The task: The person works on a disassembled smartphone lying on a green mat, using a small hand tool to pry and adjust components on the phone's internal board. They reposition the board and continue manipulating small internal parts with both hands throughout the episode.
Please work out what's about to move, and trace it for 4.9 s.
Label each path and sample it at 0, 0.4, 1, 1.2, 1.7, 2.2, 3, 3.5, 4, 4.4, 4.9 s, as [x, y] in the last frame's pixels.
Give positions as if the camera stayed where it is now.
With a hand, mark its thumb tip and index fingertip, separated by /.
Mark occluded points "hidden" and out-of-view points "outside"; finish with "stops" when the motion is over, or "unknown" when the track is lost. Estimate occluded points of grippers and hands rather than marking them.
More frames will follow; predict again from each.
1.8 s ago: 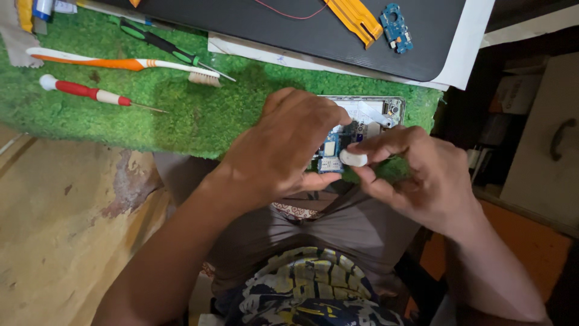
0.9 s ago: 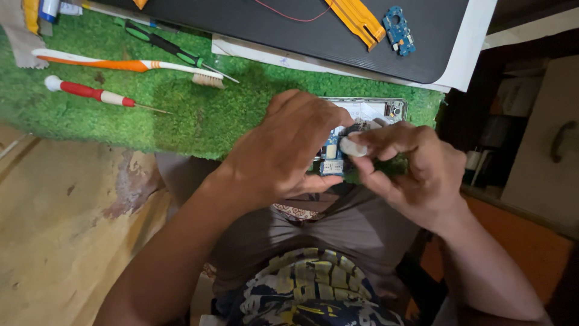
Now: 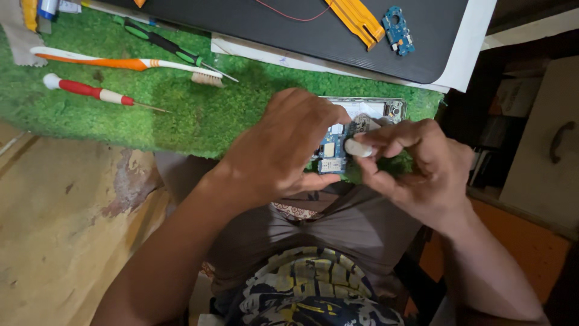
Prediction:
white oval eraser: [358, 148] [350, 159] [392, 129] [391, 129] [354, 148] [365, 138] [441, 63] [424, 61] stops
blue phone motherboard: [336, 148] [333, 146] [337, 147] [337, 147] [335, 150] [336, 148] [340, 151] [341, 151] [363, 187] [340, 144] [340, 142]
left hand: [338, 186]/[343, 120] [336, 185]/[341, 116] [334, 182]/[343, 119] [333, 182]/[344, 120] [337, 186]/[346, 119] [336, 184]/[346, 117] [343, 184]/[351, 124] [340, 183]/[348, 130] [351, 224]/[353, 180] [337, 178]/[343, 126] [335, 179]/[343, 124]
right hand: [362, 158]/[389, 150] [358, 167]/[381, 160] [402, 140]/[436, 127] [391, 140]/[415, 118] [356, 156]/[372, 142] [366, 143]/[385, 136] [435, 77]/[458, 62] [375, 129]/[393, 112] [381, 133]/[387, 113] [371, 122]/[373, 103] [377, 135]/[382, 121]

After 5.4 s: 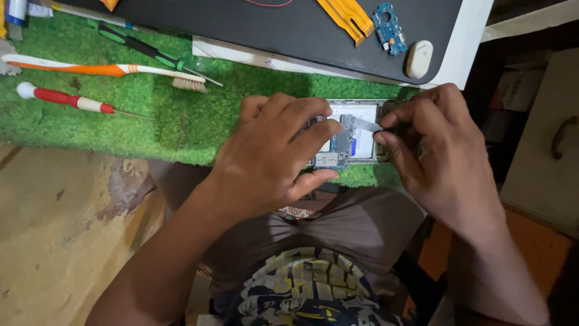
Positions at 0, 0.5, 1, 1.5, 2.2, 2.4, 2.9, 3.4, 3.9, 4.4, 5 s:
small blue-handled blade tool: [373, 127] [376, 121] [361, 135] [359, 138] [355, 140] [353, 139] [354, 145] [345, 145] [357, 137] [373, 135] [354, 144]
right hand: [379, 140]/[394, 130] [380, 133]/[393, 121] [376, 146]/[377, 133] [373, 147]/[374, 138] [365, 153]/[368, 143] [366, 153]/[366, 145] [363, 159]/[365, 149] [349, 156]/[359, 151] [371, 148]/[370, 130] [384, 139]/[386, 127] [366, 145]/[362, 131]

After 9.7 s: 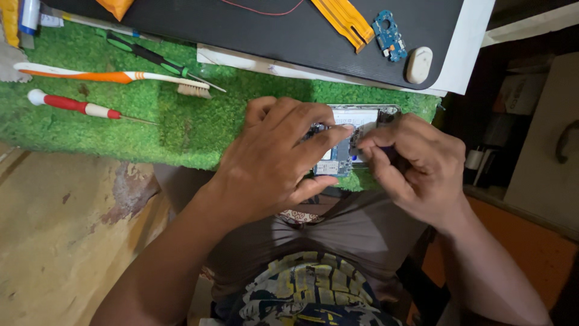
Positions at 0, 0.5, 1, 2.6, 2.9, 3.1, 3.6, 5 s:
blue phone motherboard: [337, 151] [336, 151] [336, 150] [331, 136] stops
small blue-handled blade tool: [358, 150] [361, 152] [358, 152] [373, 130] [378, 128] [390, 126] [412, 168] [372, 151]
thin red wire: [264, 14] [264, 14] [264, 14] hidden hidden hidden hidden [371, 149]
right hand: [370, 146]/[366, 141] [374, 149]/[369, 143] [371, 150]/[368, 146] [376, 131]/[374, 126] [379, 129]/[389, 114] [399, 126]/[397, 119] [390, 166]/[404, 155] [377, 152]/[379, 149]

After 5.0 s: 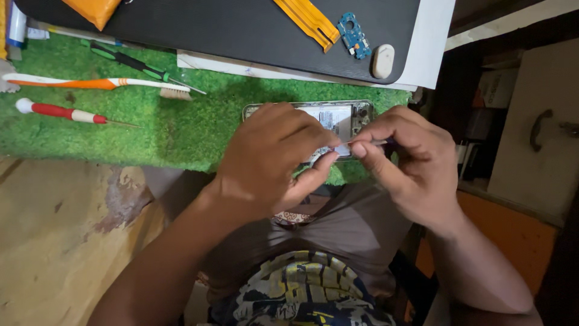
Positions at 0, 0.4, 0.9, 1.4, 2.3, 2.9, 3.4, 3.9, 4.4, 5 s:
small blue-handled blade tool: [353, 147] [346, 164] [357, 136] [348, 139] [341, 146] stops
thin red wire: [348, 143] [336, 164] hidden hidden [304, 184] hidden hidden hidden hidden hidden
left hand: [331, 156]/[331, 144] [339, 178]/[332, 155] [323, 153]/[320, 143] [319, 151]/[315, 139] [319, 149]/[319, 138] [321, 152]/[317, 140] [321, 154]/[313, 143] [323, 147]/[316, 138] [320, 151]/[315, 140] [319, 152]/[314, 141]
right hand: [358, 147]/[360, 144] [351, 165]/[360, 156] [367, 138]/[363, 124] [355, 143]/[358, 131] [344, 156]/[355, 152] [339, 158]/[351, 158] [338, 151]/[345, 152] stops

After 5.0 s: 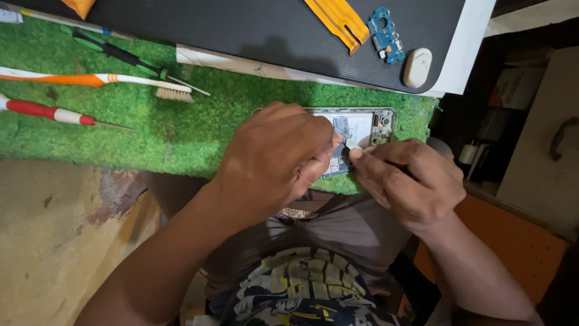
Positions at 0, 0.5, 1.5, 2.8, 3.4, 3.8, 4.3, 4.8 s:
small blue-handled blade tool: [353, 146] [353, 146] [353, 145] [362, 129] [357, 133] [355, 132] [356, 133] [358, 136]
right hand: [352, 155]/[359, 153] [352, 159]/[359, 154] [354, 153]/[363, 157] [372, 137]/[376, 126] [365, 137]/[367, 126] stops

